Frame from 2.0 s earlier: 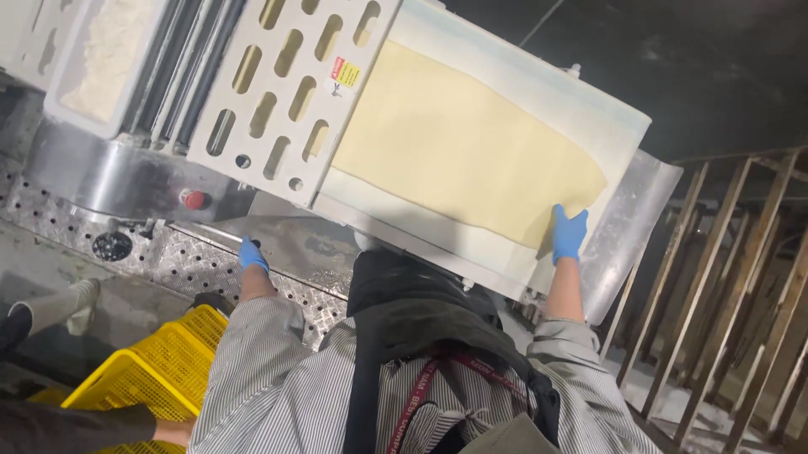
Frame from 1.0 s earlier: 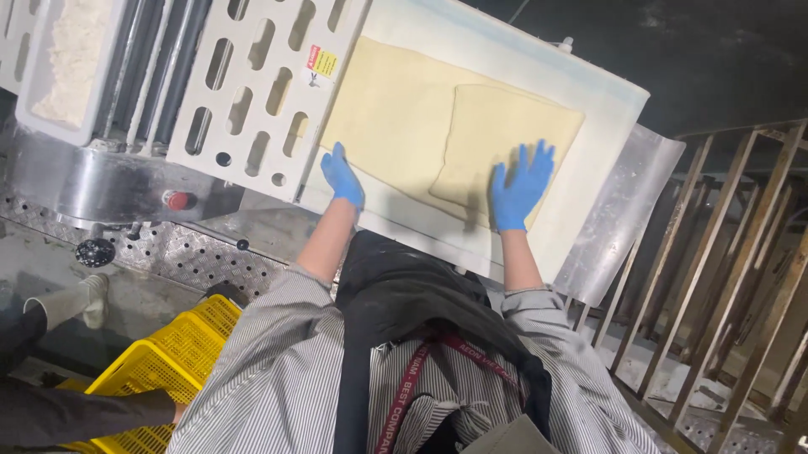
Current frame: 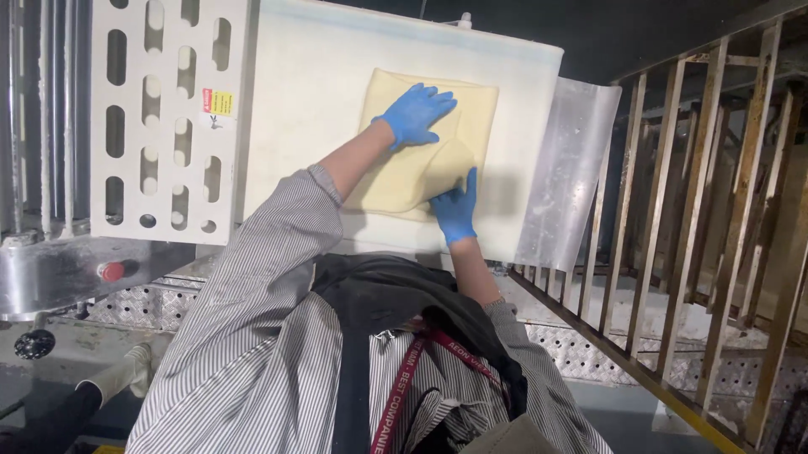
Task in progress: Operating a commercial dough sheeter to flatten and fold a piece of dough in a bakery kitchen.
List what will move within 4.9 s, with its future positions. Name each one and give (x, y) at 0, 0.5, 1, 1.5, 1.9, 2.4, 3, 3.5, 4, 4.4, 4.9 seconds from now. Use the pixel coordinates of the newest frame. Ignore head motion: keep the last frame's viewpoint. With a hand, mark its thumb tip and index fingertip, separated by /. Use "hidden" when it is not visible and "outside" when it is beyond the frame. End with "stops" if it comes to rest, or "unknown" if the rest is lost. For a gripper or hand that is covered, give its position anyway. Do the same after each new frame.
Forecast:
pale yellow dough sheet: (427, 149) (435, 152) (430, 157) (430, 163) (425, 163) (420, 173) (406, 116) (350, 128) (324, 139) (430, 164) (430, 164)
thickness lever with large black knob: (34, 343) (34, 343) (34, 343) (34, 343) (34, 343) (34, 343) (34, 343) (34, 343) (34, 343) (23, 306) (13, 274)
left hand: (436, 134)/(446, 107) (448, 132)/(447, 107) (437, 126)/(442, 99) (434, 130)/(435, 108) (441, 134)/(453, 113) (470, 150)/(457, 116) (375, 23)/(372, 37) (285, 115)/(295, 123) (345, 197)/(326, 169) (110, 281)/(93, 280) (54, 234)/(76, 244)
right hand: (468, 171)/(448, 165) (434, 186)/(486, 166) (411, 210)/(411, 219) (430, 216)/(427, 221) (444, 231)/(441, 235) (475, 212)/(491, 214) (425, 174)/(440, 150) (390, 212)/(378, 192) (365, 122)/(362, 92) (300, 79)/(305, 49) (132, 32)/(128, 23)

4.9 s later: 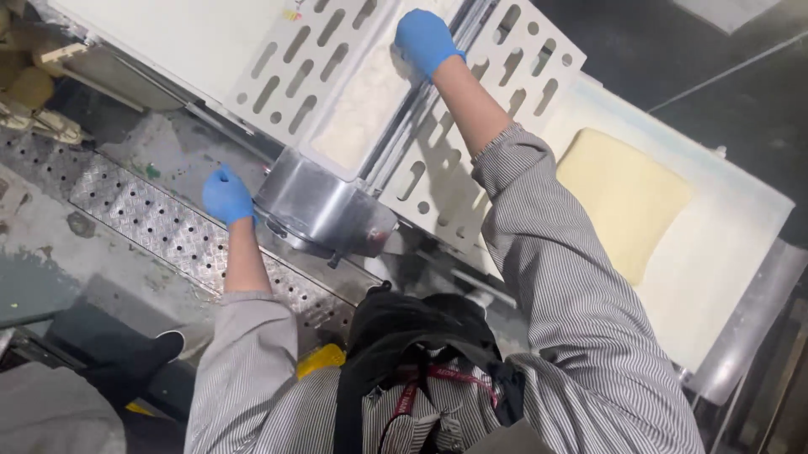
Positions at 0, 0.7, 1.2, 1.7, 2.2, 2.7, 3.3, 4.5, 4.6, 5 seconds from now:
thickness lever with large black knob: (225, 187) (222, 203) (237, 248) (241, 259) (282, 248) (282, 248) (269, 234) (269, 228) (264, 235) (309, 375)
metal direction control bar with small black knobs: (321, 249) (321, 249) (321, 249) (321, 249) (339, 279) (375, 264) (366, 273) (362, 271) (364, 265) (352, 266)
left hand: (220, 161)/(227, 176) (209, 180)/(215, 197) (195, 219)/(205, 224) (185, 229)/(193, 234) (263, 235)/(267, 230) (339, 249)/(341, 230) (283, 187)/(296, 186) (285, 186)/(296, 200) (280, 187)/(291, 203) (343, 306)/(368, 283)
right hand: (399, 34)/(400, 26) (713, 184)/(716, 181) (612, 235)/(649, 232) (591, 231)/(626, 215) (537, 232)/(566, 225) (532, 248)/(530, 241) (542, 251)/(540, 240) (421, 286)/(423, 287) (415, 289)/(422, 285) (398, 293)/(416, 271)

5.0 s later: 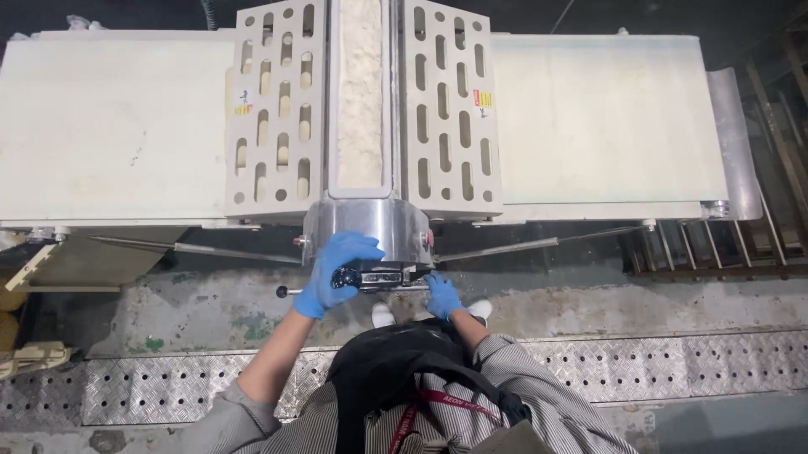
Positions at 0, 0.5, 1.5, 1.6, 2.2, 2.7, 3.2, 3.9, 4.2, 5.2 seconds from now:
thickness lever with large black knob: (342, 277) (357, 295) (391, 294) (400, 293) (398, 285) (389, 284) (386, 281) (387, 278) (393, 279) (416, 279)
metal direction control bar with small black knobs: (366, 289) (392, 291) (391, 287) (393, 289) (406, 289) (403, 289) (403, 288) (406, 287) (368, 289) (345, 291)
left hand: (362, 281)/(374, 258) (384, 296)/(402, 260) (379, 285)/(398, 261) (387, 284)/(400, 265) (409, 283)/(412, 270) (400, 278)/(412, 266) (398, 278)/(410, 266) (400, 277)/(410, 268) (405, 279)/(407, 271) (418, 284)/(425, 268)

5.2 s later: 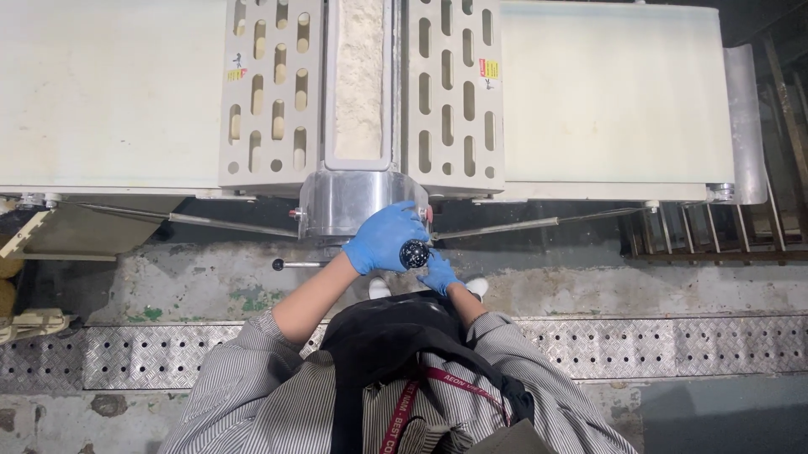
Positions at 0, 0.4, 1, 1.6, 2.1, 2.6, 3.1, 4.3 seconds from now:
thickness lever with large black knob: (414, 253) (415, 254) (417, 255) (432, 257) (431, 253) (431, 249) stops
left hand: (415, 260)/(423, 245) (420, 257)/(419, 247) (420, 255)/(414, 248) (428, 259)/(420, 249) (430, 256)/(420, 247) (433, 255)/(419, 246) (430, 253)/(418, 241) (432, 248)/(423, 240)
right hand: (416, 279)/(421, 249) (416, 278)/(421, 252) (417, 279)/(422, 255) (430, 276)/(439, 266) (430, 269)/(441, 263) (432, 265)/(440, 258) stops

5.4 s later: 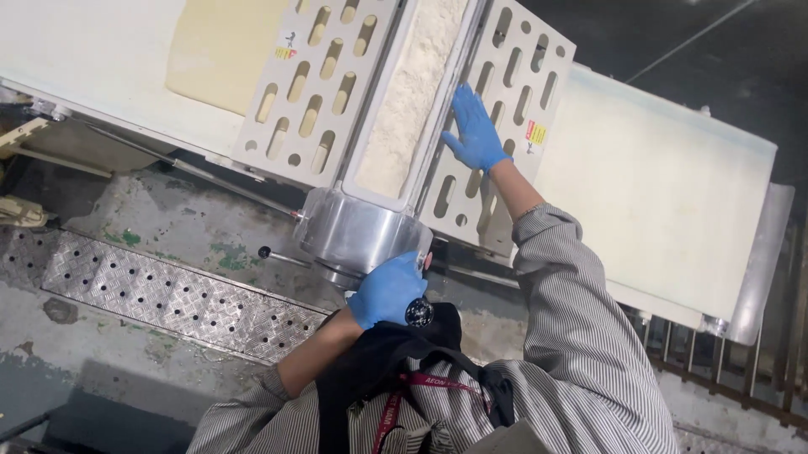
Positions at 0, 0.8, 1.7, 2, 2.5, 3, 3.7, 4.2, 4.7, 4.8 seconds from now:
thickness lever with large black knob: (418, 313) (407, 296) (421, 274) (426, 270) (426, 268) (420, 271) stops
metal direction control bar with small black knobs: (322, 269) (322, 269) (327, 251) (332, 249) (335, 248) (334, 254) (339, 255) stops
left hand: (420, 304)/(413, 290) (410, 298)/(400, 283) (407, 277)/(402, 264) (410, 273)/(407, 258) (411, 269)/(409, 256) (413, 272)/(404, 260) stops
right hand: (442, 134)/(451, 92) (455, 137)/(483, 110) (392, 280)/(400, 261) (396, 278)/(405, 258) (400, 273)/(408, 256) (407, 273)/(413, 259) (407, 274)/(413, 260) (408, 275)/(419, 270) stops

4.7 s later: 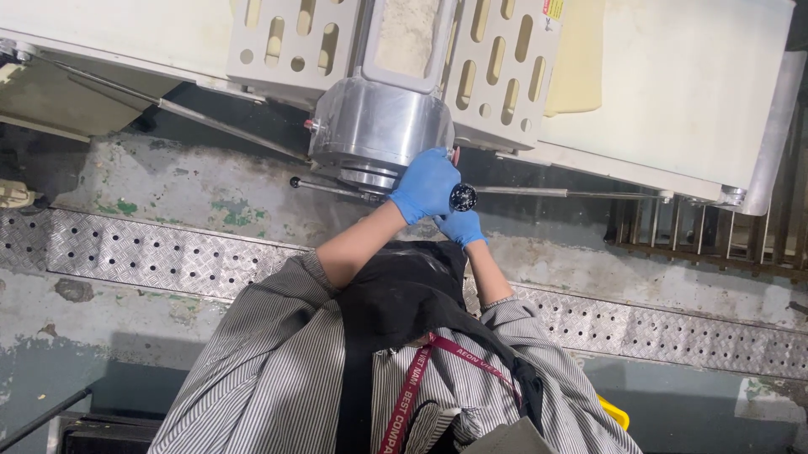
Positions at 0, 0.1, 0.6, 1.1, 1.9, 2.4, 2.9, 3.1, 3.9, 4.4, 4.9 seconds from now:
left hand: (453, 199)/(443, 190) (453, 199)/(443, 189) (451, 197)/(443, 188) (449, 198)/(444, 188) (453, 198)/(448, 190) (459, 203)/(449, 195) (459, 201)/(461, 185) (450, 211)/(477, 179) (454, 197)/(465, 165) (521, 193)/(536, 160) (517, 188)/(523, 158)
right hand: (432, 215)/(442, 214) (432, 216)/(442, 214) (433, 216)/(442, 215) (433, 216)/(438, 207) (425, 214)/(434, 195) (454, 204)/(456, 189) (468, 134)/(473, 111) (418, 54)/(421, 18) (444, 28)/(439, 19) (649, 126)/(646, 114) (645, 124)/(650, 121)

